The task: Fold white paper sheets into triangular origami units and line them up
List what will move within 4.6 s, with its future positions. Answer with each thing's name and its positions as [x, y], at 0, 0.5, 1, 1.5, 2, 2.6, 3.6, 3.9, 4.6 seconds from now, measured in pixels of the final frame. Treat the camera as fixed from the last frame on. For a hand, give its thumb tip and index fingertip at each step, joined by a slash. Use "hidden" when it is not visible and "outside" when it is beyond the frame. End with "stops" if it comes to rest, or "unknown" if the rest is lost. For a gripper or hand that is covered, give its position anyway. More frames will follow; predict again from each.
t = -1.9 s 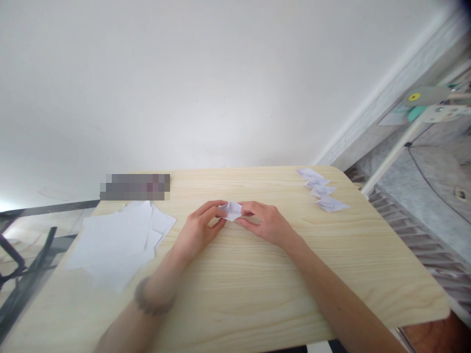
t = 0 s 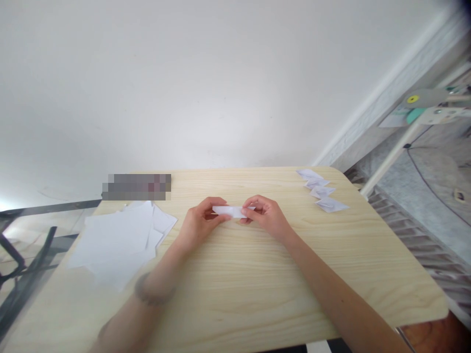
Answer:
left hand: [228, 217]/[226, 203] [226, 219]/[231, 214] [230, 223]/[236, 217] [231, 222]/[234, 217] [229, 217]/[234, 216] [228, 217]/[230, 214] [230, 217]/[231, 216] [227, 215]/[227, 213] [231, 218]/[233, 219]
right hand: [244, 212]/[245, 209] [241, 220]/[237, 212] [243, 223]/[235, 218] [243, 220]/[238, 218] [243, 218]/[241, 218] [249, 210]/[247, 214] [242, 219]/[236, 217] [244, 215]/[238, 213] [242, 218]/[238, 219]

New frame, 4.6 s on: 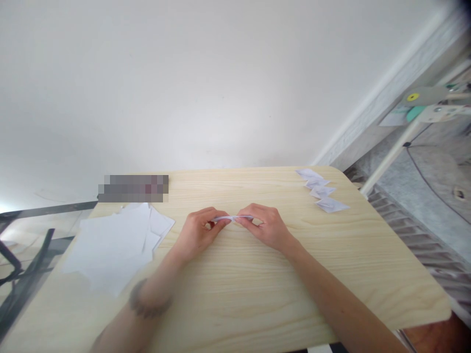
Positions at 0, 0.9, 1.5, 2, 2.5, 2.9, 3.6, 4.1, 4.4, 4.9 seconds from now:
left hand: [229, 220]/[232, 221] [230, 221]/[230, 219] [228, 219]/[226, 210] [227, 217]/[226, 214] [230, 221]/[231, 221] [226, 219]/[230, 217] [222, 216]/[226, 218] [223, 221]/[228, 222] [222, 222]/[230, 221] [232, 227]/[235, 217]
right hand: [241, 220]/[237, 221] [240, 220]/[237, 219] [238, 221]/[238, 215] [240, 217]/[238, 214] [237, 222]/[233, 224] [240, 218]/[234, 218] [244, 212]/[239, 208] [247, 219]/[240, 218] [247, 210]/[244, 212] [240, 223]/[235, 217]

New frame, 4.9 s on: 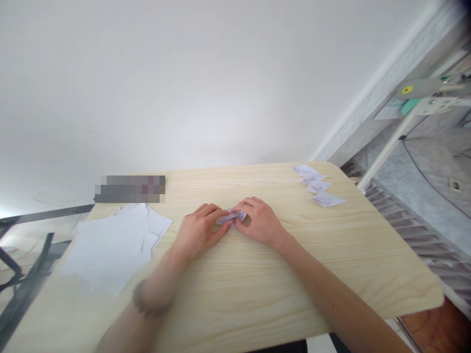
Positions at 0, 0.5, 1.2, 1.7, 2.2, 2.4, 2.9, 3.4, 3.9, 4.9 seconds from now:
folded white paper origami unit: [231, 218] [232, 218] [230, 218] [230, 219] [231, 214] [231, 218] [229, 218] [230, 208] stops
left hand: [229, 225]/[232, 215] [226, 222]/[227, 217] [228, 223]/[229, 216] [229, 223]/[231, 214] [225, 221]/[227, 210] [228, 223]/[231, 212] [229, 223]/[230, 214] [218, 211]/[217, 208] stops
right hand: [237, 221]/[232, 215] [240, 226]/[238, 220] [237, 220]/[232, 216] [235, 222]/[231, 217] [235, 221]/[234, 215] [236, 222]/[231, 214] [236, 221]/[231, 215] [242, 210]/[242, 205] [249, 202]/[247, 204] [247, 205]/[243, 206]

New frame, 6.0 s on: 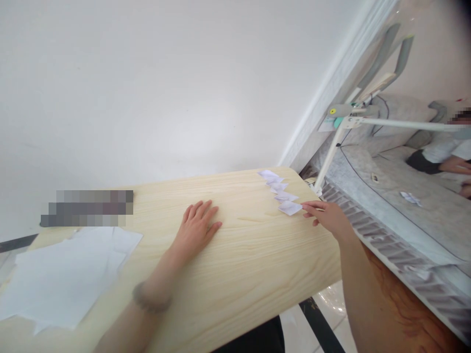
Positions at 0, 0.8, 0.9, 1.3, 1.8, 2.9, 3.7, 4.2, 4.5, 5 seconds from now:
white square paper sheet: [57, 277] [57, 277] [57, 277] [57, 277] [67, 272] [195, 215] [195, 218] [195, 222] stops
left hand: [220, 223]/[219, 209] [191, 231]/[195, 219] [176, 232]/[178, 219] [110, 271]/[106, 248] [79, 262]/[89, 264] unknown
right hand: [304, 207]/[302, 206] [227, 218]/[221, 217] [215, 220]/[209, 219] [198, 219]/[192, 217] [199, 219]/[192, 216] [209, 207]/[209, 197] [208, 208]/[202, 208] [215, 208]/[198, 204] [203, 211]/[201, 208] [203, 212]/[201, 212]

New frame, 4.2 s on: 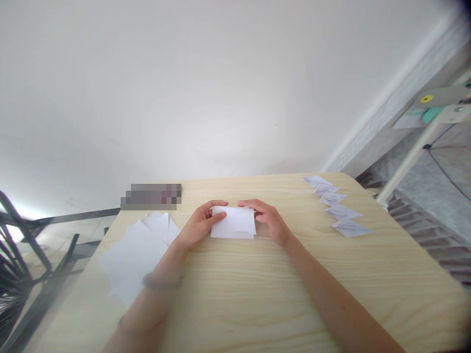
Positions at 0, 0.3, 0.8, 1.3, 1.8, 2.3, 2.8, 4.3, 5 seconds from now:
white square paper sheet: [233, 223] [234, 223] [232, 226] [233, 227] [235, 229] [235, 234] [235, 232] [240, 239] [238, 233]
left hand: [226, 214]/[228, 206] [229, 214]/[229, 209] [230, 213]/[228, 211] [230, 213]/[228, 211] [231, 215]/[233, 215] [234, 216]/[235, 218] [233, 216]/[234, 217] [235, 220]/[237, 224] [229, 218]/[232, 220]
right hand: [256, 213]/[240, 206] [243, 214]/[240, 210] [243, 215]/[240, 213] [243, 217]/[238, 215] [243, 217]/[239, 215] [240, 217]/[237, 219] [251, 218]/[245, 220] [249, 221]/[245, 227] [250, 217]/[247, 222]

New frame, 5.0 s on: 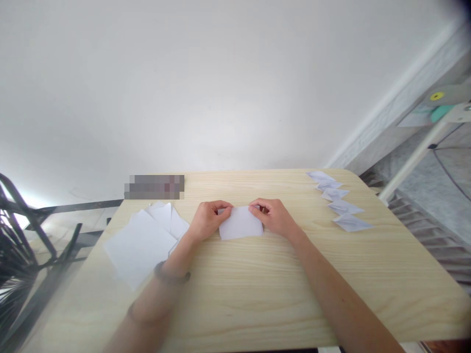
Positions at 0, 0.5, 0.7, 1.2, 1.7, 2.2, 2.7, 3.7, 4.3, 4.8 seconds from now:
left hand: [232, 209]/[234, 212] [234, 207]/[238, 203] [239, 210]/[242, 212] [233, 206]/[235, 205] [231, 207]/[235, 203] [236, 214]/[239, 207] [233, 212]/[237, 203] [236, 213]/[238, 206] stops
right hand: [252, 209]/[249, 213] [258, 210]/[255, 215] [257, 211]/[253, 216] [255, 207]/[252, 208] [258, 206]/[255, 212] [252, 206]/[250, 204] [253, 216]/[240, 211] [258, 220]/[246, 216] [261, 218]/[255, 220] [250, 213]/[248, 213]

